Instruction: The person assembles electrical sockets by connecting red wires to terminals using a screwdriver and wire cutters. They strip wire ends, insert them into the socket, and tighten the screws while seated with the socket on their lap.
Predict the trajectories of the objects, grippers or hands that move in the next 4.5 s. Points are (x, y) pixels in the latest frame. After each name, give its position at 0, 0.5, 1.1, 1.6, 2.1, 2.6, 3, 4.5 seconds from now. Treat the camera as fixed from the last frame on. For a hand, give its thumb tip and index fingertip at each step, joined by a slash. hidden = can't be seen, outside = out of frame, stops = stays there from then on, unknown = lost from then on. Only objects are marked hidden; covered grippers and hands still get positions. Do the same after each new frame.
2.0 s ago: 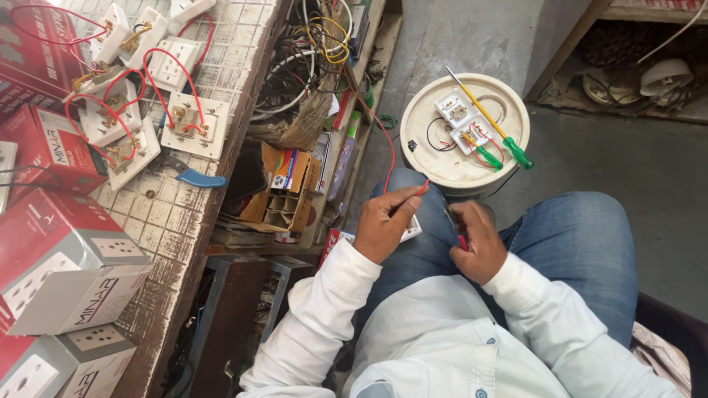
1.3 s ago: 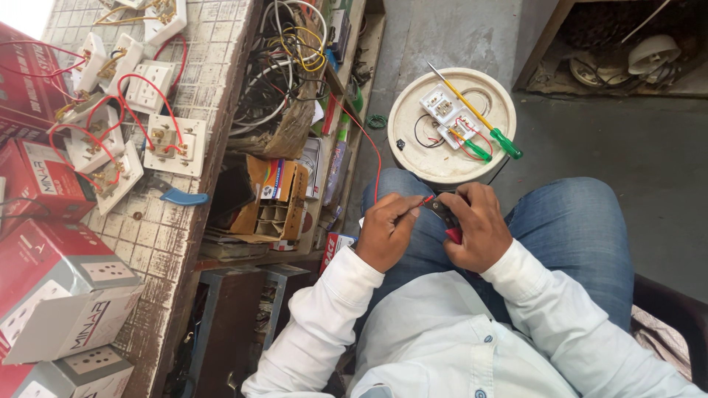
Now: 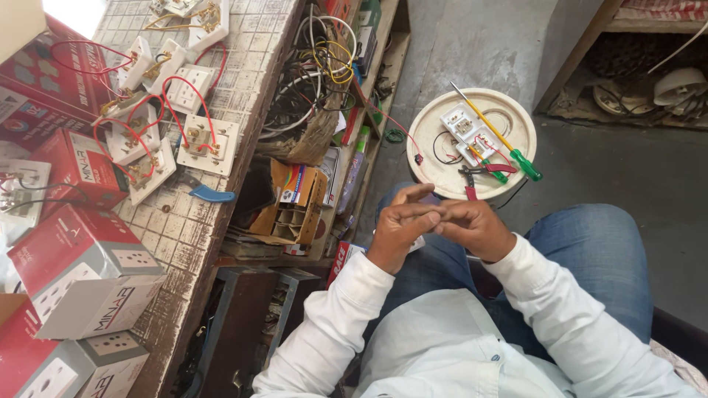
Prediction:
white electrical socket: (416, 242) (416, 242) (416, 242) (394, 234) (405, 231) (420, 228) stops
long red wire: (416, 155) (434, 154) (436, 151) (433, 160) (444, 154) (461, 161) (458, 165) (453, 174)
left hand: (433, 219)/(439, 208) (425, 240)/(423, 229) (420, 253)/(426, 245) (396, 244)/(395, 230) (402, 248)/(407, 238) (406, 248)/(408, 237) (410, 248)/(406, 236) (405, 258)/(400, 249)
right hand: (437, 229)/(430, 229) (441, 236)/(455, 234) (434, 244)/(452, 253) (425, 242)/(427, 234) (422, 242)/(423, 235) (424, 246)/(426, 241) (426, 245)/(427, 241) (417, 255)/(423, 250)

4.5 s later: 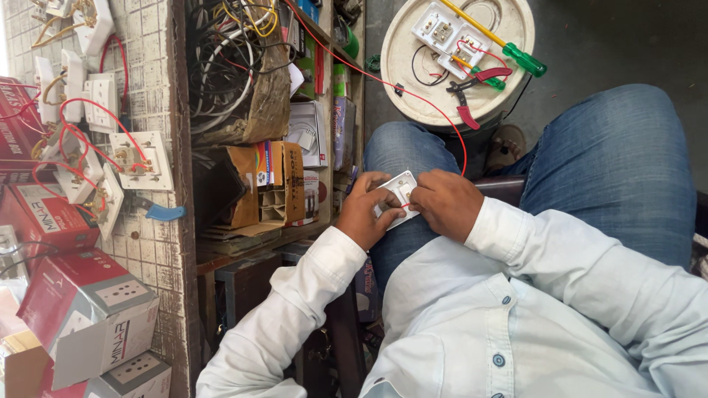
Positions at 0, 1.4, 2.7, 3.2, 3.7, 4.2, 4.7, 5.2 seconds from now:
long red wire: (434, 107) (438, 112) (430, 118) (431, 115) (433, 114) (436, 113) (428, 106) (419, 113)
right hand: (414, 210)/(418, 204) (412, 215)/(414, 210) (407, 213)/(405, 206) (406, 213)/(403, 207) (406, 213)/(403, 206) (411, 209)/(400, 184) (430, 158)/(432, 143) (502, 83)/(504, 59)

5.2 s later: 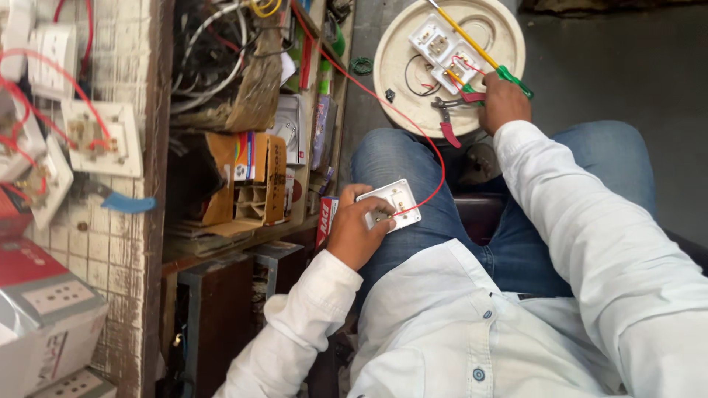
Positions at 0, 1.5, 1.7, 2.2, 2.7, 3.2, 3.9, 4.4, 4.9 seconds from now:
white electrical socket: (392, 206) (392, 192) (392, 193) (392, 192) (393, 192) (393, 191) (394, 192) (386, 197) (399, 218)
long red wire: (415, 126) (372, 132) (369, 133) (367, 132) (366, 132) (368, 131) (371, 131) (369, 115) (379, 116)
small green-handled screwdriver: (467, 88) (383, 227) (373, 234) (371, 231) (369, 233) (366, 237) (369, 242) (461, 106) (419, 115)
left hand: (392, 225)/(388, 212) (394, 210)/(396, 203) (394, 211)/(395, 203) (395, 211)/(396, 202) (393, 212)/(396, 203) (394, 215)/(399, 203) (393, 213)/(397, 198) (397, 216)/(385, 201) (423, 197)/(408, 182)
right hand: (483, 108)/(487, 85) (437, 217)/(428, 201) (447, 225)/(421, 215) (466, 212)/(428, 210) (468, 212)/(434, 209) (427, 215)/(432, 202) (417, 226)/(416, 204) (474, 110)/(478, 90) (454, 139)/(465, 86)

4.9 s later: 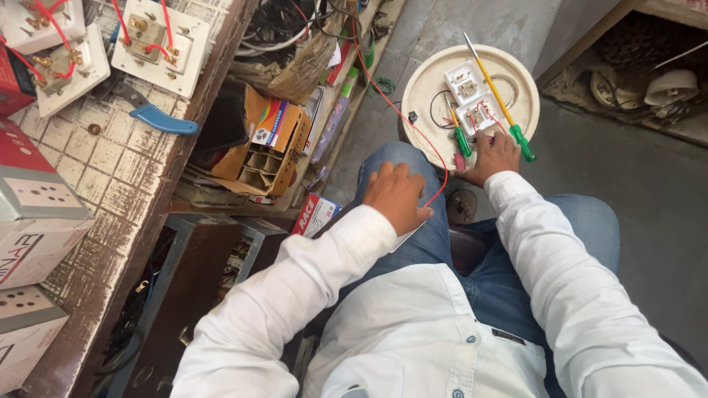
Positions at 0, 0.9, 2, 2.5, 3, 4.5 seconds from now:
white electrical socket: (407, 230) (407, 230) (407, 230) (407, 230) (407, 230) (407, 215)
long red wire: (414, 128) (426, 121) (414, 125) (416, 128) (381, 116) (352, 153)
red-handled wire cutters: (465, 157) (466, 221) (436, 229) (437, 230) (465, 216) (457, 233)
left hand: (429, 215)/(418, 198) (434, 185)/(426, 188) (437, 189)/(428, 192) (436, 191)/(428, 191) (424, 174)/(432, 162) (413, 224)/(407, 204)
right hand: (455, 175)/(479, 132) (477, 243)/(457, 207) (454, 249)/(440, 213) (454, 248)/(443, 216) (465, 235)/(466, 188) (449, 257)/(446, 211)

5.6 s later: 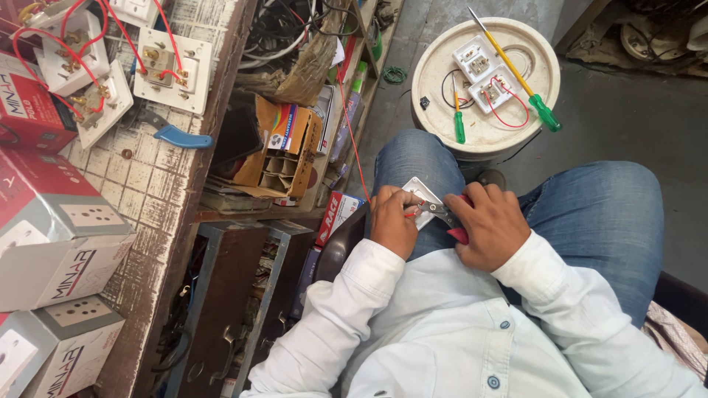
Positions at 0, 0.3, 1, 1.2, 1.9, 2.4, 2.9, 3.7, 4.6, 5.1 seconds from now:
white electrical socket: (418, 200) (419, 199) (418, 207) (439, 210) (439, 210) (439, 210) (439, 210) (439, 210) (418, 208) (429, 207)
long red wire: (355, 153) (355, 153) (355, 153) (387, 123) (469, 108) (470, 124) (465, 134) (442, 137) (456, 116) (463, 123)
red-handled wire cutters: (448, 218) (448, 217) (473, 132) (492, 124) stops
left hand: (416, 211)/(418, 203) (417, 209)/(417, 203) (420, 198)/(408, 187) (433, 198)/(432, 203) (485, 231)/(493, 204) (470, 233)/(443, 236) (440, 239)/(450, 230) (444, 246)/(443, 243) (409, 230)/(409, 221) (412, 226)/(407, 216)
right hand: (461, 242)/(447, 201) (462, 239)/(449, 204) (460, 152)/(481, 116) (466, 137)/(472, 122) (467, 227)/(461, 217) (469, 231)/(486, 230) (463, 234)/(486, 234) (452, 257)/(462, 254) (438, 222)/(435, 216) (442, 221)/(441, 211)

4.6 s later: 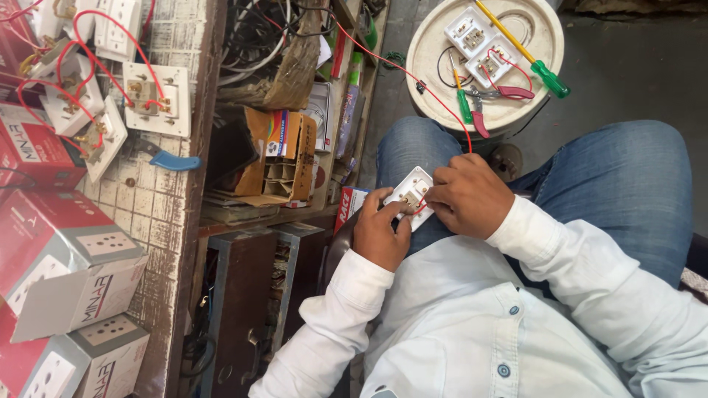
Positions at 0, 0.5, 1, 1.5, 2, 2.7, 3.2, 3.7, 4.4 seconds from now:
white electrical socket: (410, 197) (422, 195) (425, 194) (424, 194) (425, 196) (422, 197) (423, 196) (407, 198) (401, 193)
long red wire: (437, 99) (446, 106) (452, 105) (452, 103) (448, 98) (431, 102) (432, 106) (421, 120) (403, 119)
small green-handled screwdriver: (462, 99) (462, 99) (462, 99) (462, 99) (462, 99) (462, 99) (462, 99) (458, 83) (463, 206)
right hand: (435, 208)/(431, 203) (440, 206)/(438, 197) (443, 209)/(438, 199) (444, 209)/(437, 200) (442, 207)/(434, 200) (440, 213)/(439, 208) (441, 190)/(442, 177) (456, 117)/(458, 104) (489, 217)/(473, 202)

